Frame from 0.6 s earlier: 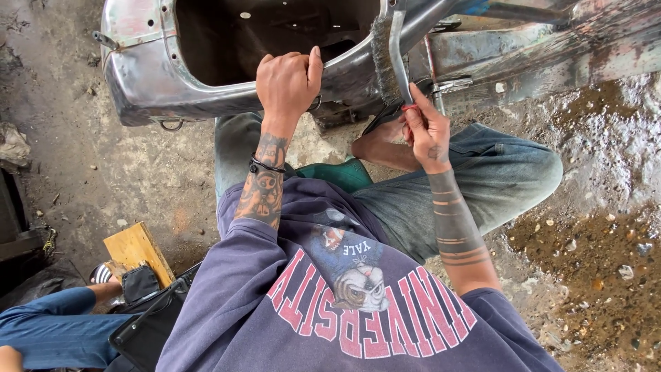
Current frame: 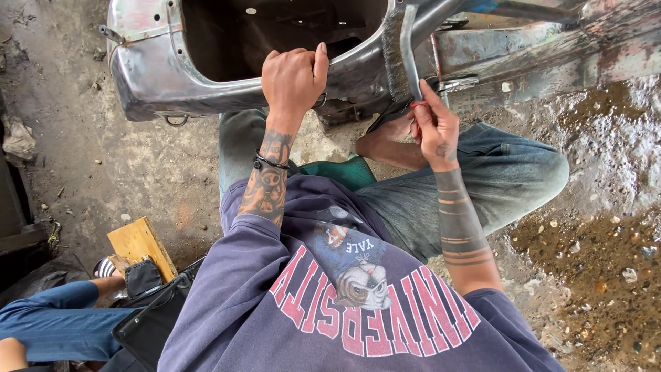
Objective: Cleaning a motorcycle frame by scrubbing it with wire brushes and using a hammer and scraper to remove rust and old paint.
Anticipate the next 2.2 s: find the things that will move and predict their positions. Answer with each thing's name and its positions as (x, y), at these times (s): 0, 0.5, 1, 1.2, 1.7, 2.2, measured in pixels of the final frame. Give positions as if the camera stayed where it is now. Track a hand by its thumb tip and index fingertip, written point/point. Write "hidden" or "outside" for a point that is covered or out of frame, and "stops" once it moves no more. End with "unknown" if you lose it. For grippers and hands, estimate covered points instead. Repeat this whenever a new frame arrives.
wire brush with red handle: (409, 62) (404, 66) (421, 59) (430, 54) (422, 56) (416, 58)
right hand: (419, 107)/(423, 82) (419, 108)/(422, 85) (429, 104)/(434, 79) (434, 99)/(440, 75) (431, 101)/(436, 77) (424, 105)/(431, 79)

